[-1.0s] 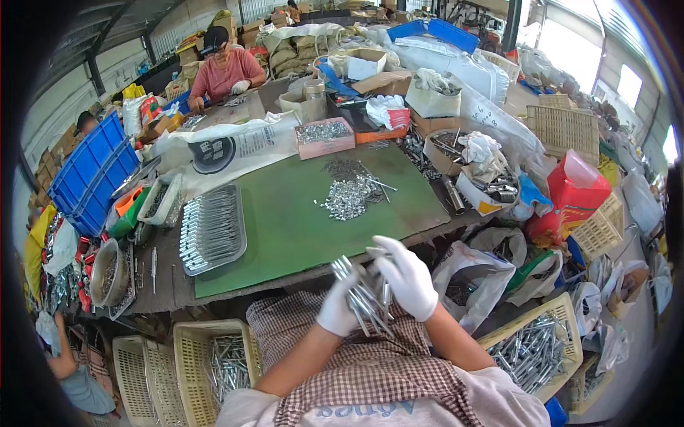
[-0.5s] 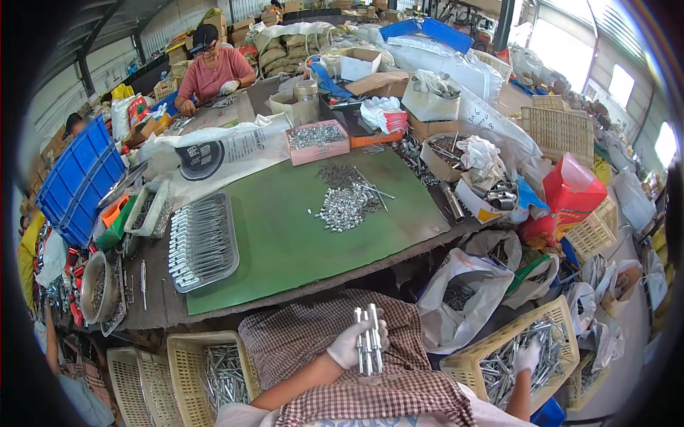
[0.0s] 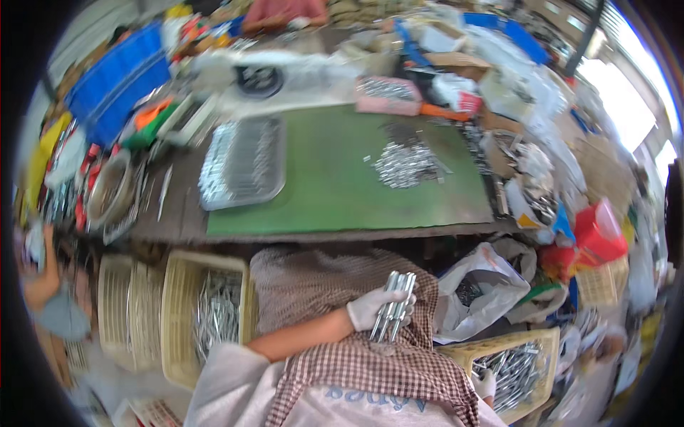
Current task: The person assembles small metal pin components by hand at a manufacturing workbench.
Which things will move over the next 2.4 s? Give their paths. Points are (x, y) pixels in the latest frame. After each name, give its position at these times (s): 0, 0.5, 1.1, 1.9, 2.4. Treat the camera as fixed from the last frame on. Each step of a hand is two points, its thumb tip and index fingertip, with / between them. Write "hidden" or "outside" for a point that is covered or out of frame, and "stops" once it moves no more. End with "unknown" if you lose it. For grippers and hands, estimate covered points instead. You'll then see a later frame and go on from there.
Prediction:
bunch of silver metal pins: (393, 306) (399, 307) (397, 308) (391, 313) (364, 179)
left hand: (402, 294)/(414, 288) (411, 293)/(419, 294) (410, 294)/(418, 297) (389, 287)/(410, 291) (385, 207)/(369, 172)
right hand: (471, 377)/(481, 373) (476, 379)/(482, 378) (481, 377)/(487, 376) (405, 295)/(395, 273) (358, 202)/(353, 162)

